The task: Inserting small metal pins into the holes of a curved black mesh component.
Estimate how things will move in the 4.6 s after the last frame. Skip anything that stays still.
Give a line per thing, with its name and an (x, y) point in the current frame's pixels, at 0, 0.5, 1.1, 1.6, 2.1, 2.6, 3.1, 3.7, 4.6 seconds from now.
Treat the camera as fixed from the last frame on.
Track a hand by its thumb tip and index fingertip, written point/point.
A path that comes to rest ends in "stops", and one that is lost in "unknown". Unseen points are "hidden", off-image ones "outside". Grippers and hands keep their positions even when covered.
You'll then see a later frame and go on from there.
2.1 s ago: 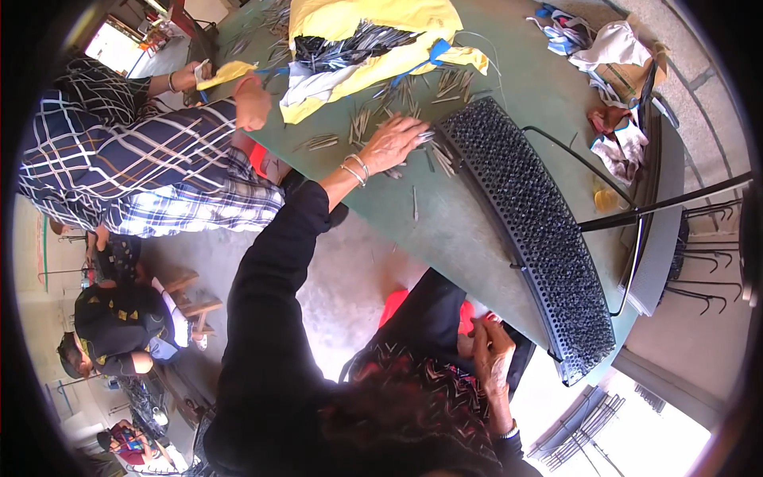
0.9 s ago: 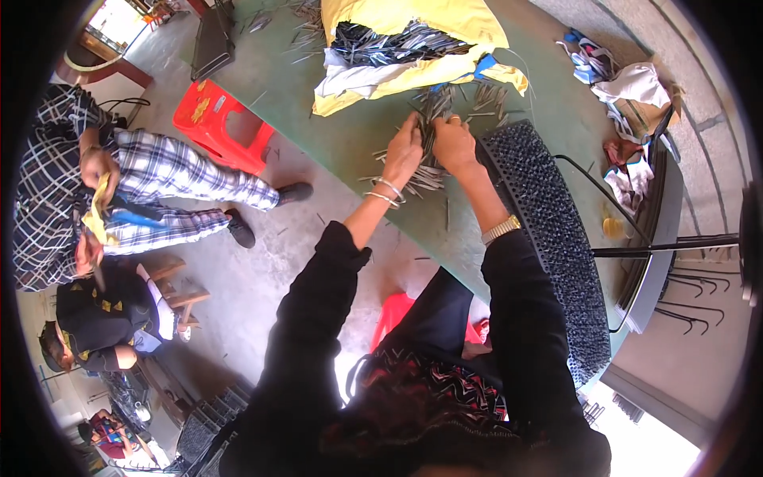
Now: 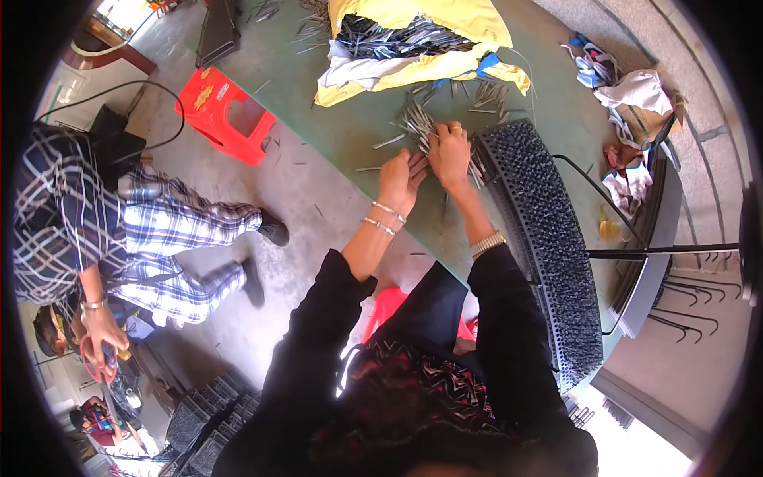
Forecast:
bundle of small metal pins: (422, 134) (419, 106) (425, 117) (416, 116) (416, 122) (414, 132) (409, 129) (414, 151) (403, 144)
left hand: (408, 148)/(417, 150) (431, 98)/(440, 107) (421, 89)/(428, 102) (410, 83)/(415, 93) (410, 89)/(416, 104) (408, 103)/(417, 127) (419, 121)/(428, 138) (425, 150)/(421, 149) (420, 153)/(413, 151)
right hand: (432, 135)/(437, 126) (439, 111)/(436, 108) (460, 120)/(459, 112) (437, 134)/(442, 135) (443, 147)/(439, 151) (465, 149)/(461, 153) (419, 152)/(425, 145) (407, 139)/(417, 130) (439, 177)/(446, 169)

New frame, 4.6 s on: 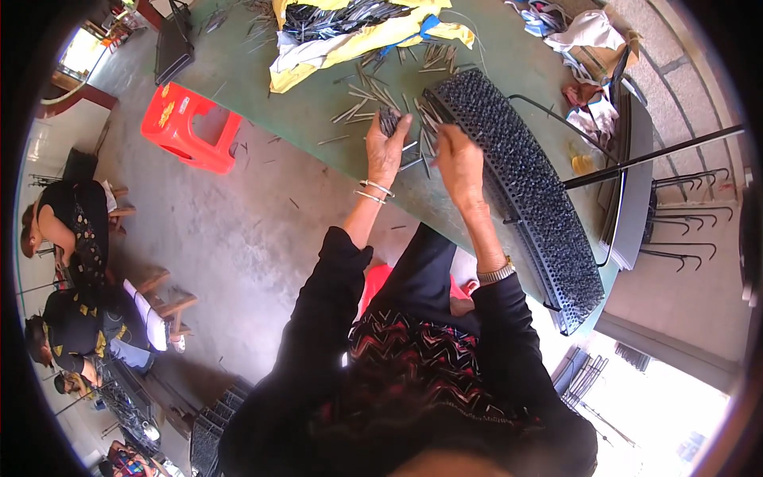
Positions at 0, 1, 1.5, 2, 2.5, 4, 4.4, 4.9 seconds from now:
bundle of small metal pins: (389, 123) (395, 153) (410, 156) (428, 169) (446, 171) (531, 329) stops
single metal pin: hidden hidden hidden (462, 190) (546, 248) hidden hidden hidden
left hand: (412, 122)/(404, 122) (403, 130)/(413, 136) (421, 136)/(426, 137) (429, 143)/(433, 153) (464, 170)/(454, 167) (544, 337)/(533, 342) (542, 339)/(531, 344) (545, 343)/(533, 346)
right hand: (436, 138)/(439, 131) (438, 152)/(448, 150) (448, 156)/(447, 150) (475, 184)/(473, 187) (563, 259)/(556, 257) (587, 314)/(586, 313) (589, 309)/(591, 307) (575, 307)/(582, 300)

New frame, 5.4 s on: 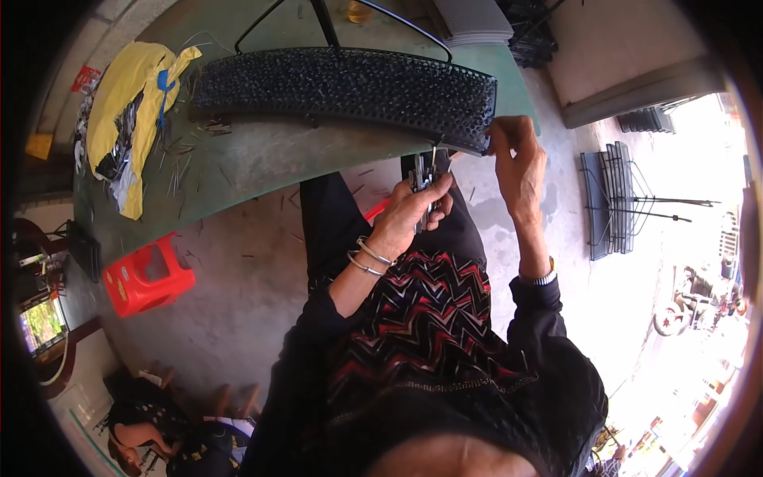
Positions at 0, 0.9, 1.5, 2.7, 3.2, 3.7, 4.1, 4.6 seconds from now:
single metal pin: hidden hidden hidden hidden (471, 170) (496, 125) (494, 123) (507, 136)
left hand: (450, 178)/(453, 191) (460, 178)/(459, 183) (458, 175)/(462, 183) (453, 175)/(457, 176) (458, 176)/(457, 176) (447, 171)/(460, 171) (449, 173)/(457, 176) (446, 173)/(452, 176)
right hand: (495, 128)/(496, 126) (466, 160)/(465, 159) (504, 118)/(502, 114) (480, 131)/(480, 118) (489, 160)/(485, 159) (509, 122)/(509, 116) (502, 122)/(501, 115) (489, 124)/(490, 116)

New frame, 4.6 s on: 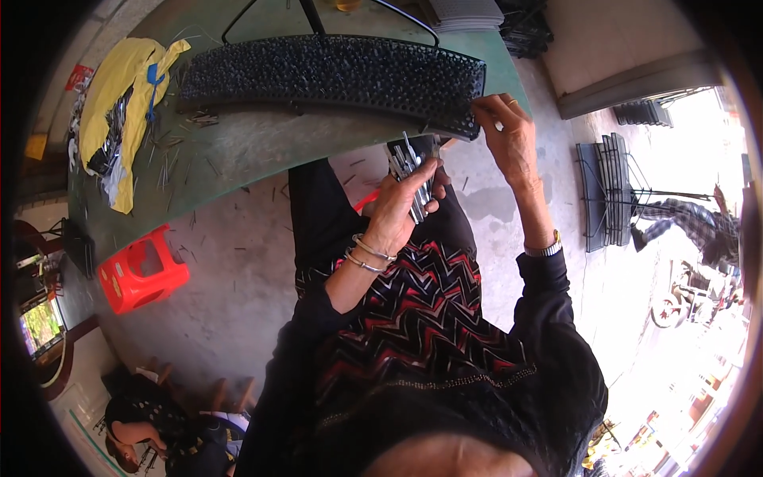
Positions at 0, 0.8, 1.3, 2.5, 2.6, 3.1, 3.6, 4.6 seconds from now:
bundle of small metal pins: (412, 169) (411, 169) (405, 169) (385, 172) (388, 173) (388, 175) (393, 182) (392, 182)
single metal pin: hidden hidden hidden (417, 144) (419, 144) (422, 149) (430, 165) (445, 198)
left hand: (431, 161)/(438, 164) (437, 165)/(439, 164) (433, 167)/(435, 170) (408, 159)/(413, 164) (410, 161)/(414, 164) (409, 165)/(416, 170) (417, 174)/(426, 181) (410, 167)/(420, 170)
right hand: (477, 110)/(477, 102) (447, 157)/(445, 155) (443, 155)/(442, 156) (452, 95)/(453, 91) (456, 95)/(456, 91) (440, 104)/(437, 93) (452, 141)/(450, 141) (454, 100)/(452, 92)

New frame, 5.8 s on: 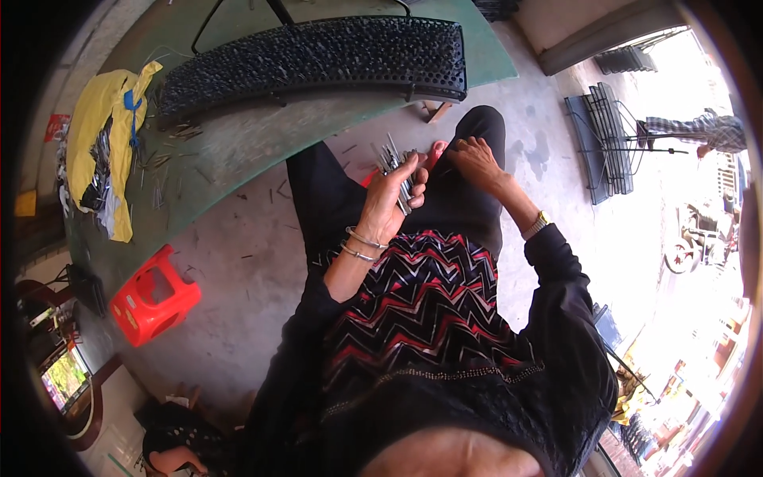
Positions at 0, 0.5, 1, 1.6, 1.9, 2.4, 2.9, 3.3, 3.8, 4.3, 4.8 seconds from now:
bundle of small metal pins: (399, 173) (406, 159) (410, 152) (412, 151) (408, 154) (411, 151) (411, 155) (414, 155) (418, 161) (413, 159) (407, 128)
single metal pin: hidden hidden hidden hidden hidden hidden (464, 74) (476, 81) (473, 76) (487, 76) hidden
left hand: (414, 155)/(422, 160) (430, 148)/(435, 156) (426, 133)/(438, 136) (432, 133)/(443, 141) (430, 137)/(441, 146) (434, 139)/(442, 145) (427, 133)/(440, 138) (431, 136)/(443, 139) (437, 146)/(447, 149) (433, 143)/(443, 146) (421, 113)/(432, 117)
right hand: (459, 160)/(452, 157) (448, 158)/(443, 149) (457, 78)/(462, 74) (440, 67)/(442, 62) (445, 100)/(444, 94) (445, 134)/(445, 134) (477, 66)/(476, 61) (461, 67)/(459, 60) (456, 68)/(450, 59) (467, 63)/(464, 54) (453, 160)/(437, 139)

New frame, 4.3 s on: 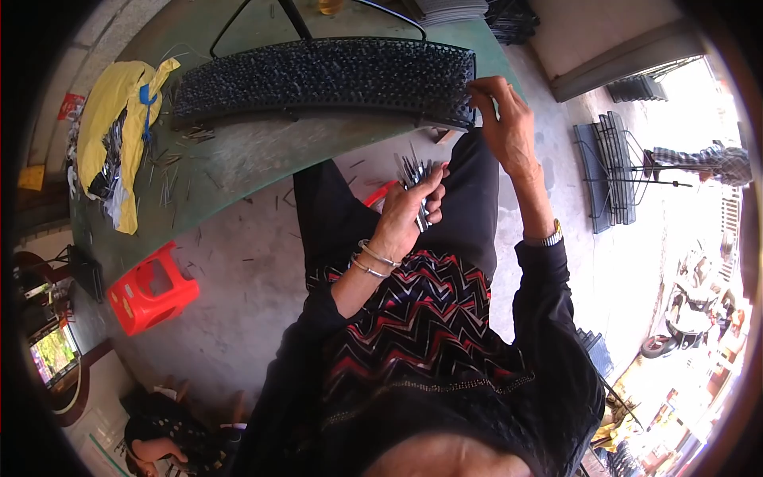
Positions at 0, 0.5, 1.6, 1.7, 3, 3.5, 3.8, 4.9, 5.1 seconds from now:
bundle of small metal pins: (417, 185) (413, 155) (420, 174) (420, 174) (425, 184) stops
single metal pin: hidden hidden (447, 172) (447, 172) (473, 101) (477, 109) (478, 110) (483, 115) hidden
left hand: (437, 171)/(447, 174) (428, 141)/(438, 146) (444, 165)/(450, 172) (444, 164)/(450, 172) (449, 174)/(454, 178) (448, 176)/(453, 183) (447, 177)/(453, 183) (443, 170)/(454, 180) (445, 171)/(456, 179)
right hand: (477, 94)/(474, 85) (455, 190)/(441, 170) (460, 151)/(456, 154) (460, 151)/(456, 154) (482, 91)/(482, 86) (483, 93)/(483, 87) (475, 93)/(475, 84) (469, 101)/(468, 90) (470, 110)/(473, 98)

